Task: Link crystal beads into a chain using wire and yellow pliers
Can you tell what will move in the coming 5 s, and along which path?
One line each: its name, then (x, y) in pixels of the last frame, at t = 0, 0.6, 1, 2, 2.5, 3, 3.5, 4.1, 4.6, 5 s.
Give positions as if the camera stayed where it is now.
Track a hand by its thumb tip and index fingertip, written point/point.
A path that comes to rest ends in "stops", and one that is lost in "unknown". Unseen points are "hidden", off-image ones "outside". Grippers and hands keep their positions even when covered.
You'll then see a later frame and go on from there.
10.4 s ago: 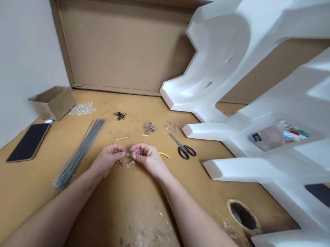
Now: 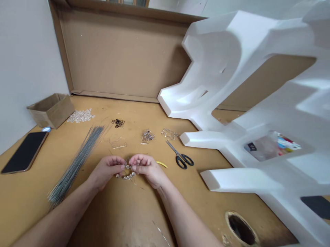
tangle of silver wire hooks: (169, 134) (169, 134) (169, 134) (171, 127) (158, 148) (151, 161) (151, 162) (152, 162) (152, 161) (156, 155)
right hand: (131, 168)/(130, 164) (129, 168)/(129, 164) (156, 148)/(152, 147) (175, 128)/(174, 130) (168, 146)/(169, 148) (161, 149)/(162, 155) (161, 151)/(162, 157) (161, 154)/(160, 158) (160, 154)/(160, 158) (167, 146)/(168, 149)

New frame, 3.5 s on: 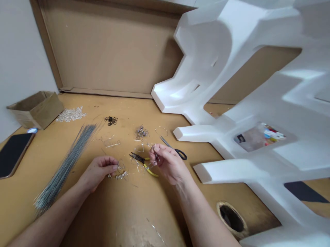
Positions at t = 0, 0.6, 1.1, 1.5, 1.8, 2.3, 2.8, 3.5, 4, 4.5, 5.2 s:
tangle of silver wire hooks: (143, 158) (144, 158) (144, 158) (148, 151) (158, 138) (150, 130) stops
right hand: (154, 147)/(155, 152) (153, 151)/(152, 154) (152, 150)/(152, 154) (160, 141)/(160, 144) (164, 132)/(167, 135) (135, 149)/(136, 150) (120, 162)/(124, 165) (122, 162)/(124, 162) stops

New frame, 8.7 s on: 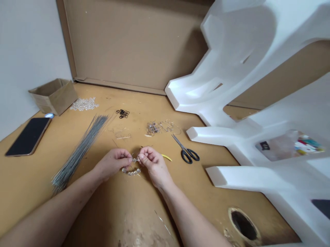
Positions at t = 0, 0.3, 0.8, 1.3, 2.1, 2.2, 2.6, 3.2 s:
left hand: (132, 160)/(130, 161) (133, 161)/(130, 162) (132, 159)/(131, 162) (131, 159)/(129, 162) (128, 155)/(129, 155) (130, 155)/(131, 154) (133, 159)/(130, 160) (128, 149)/(122, 147)
right hand: (137, 153)/(140, 156) (138, 153)/(141, 156) (138, 152)/(141, 155) (139, 151)/(140, 155) (140, 150)/(142, 153) (139, 151)/(141, 155) (139, 154)/(141, 155) (159, 165)/(160, 165)

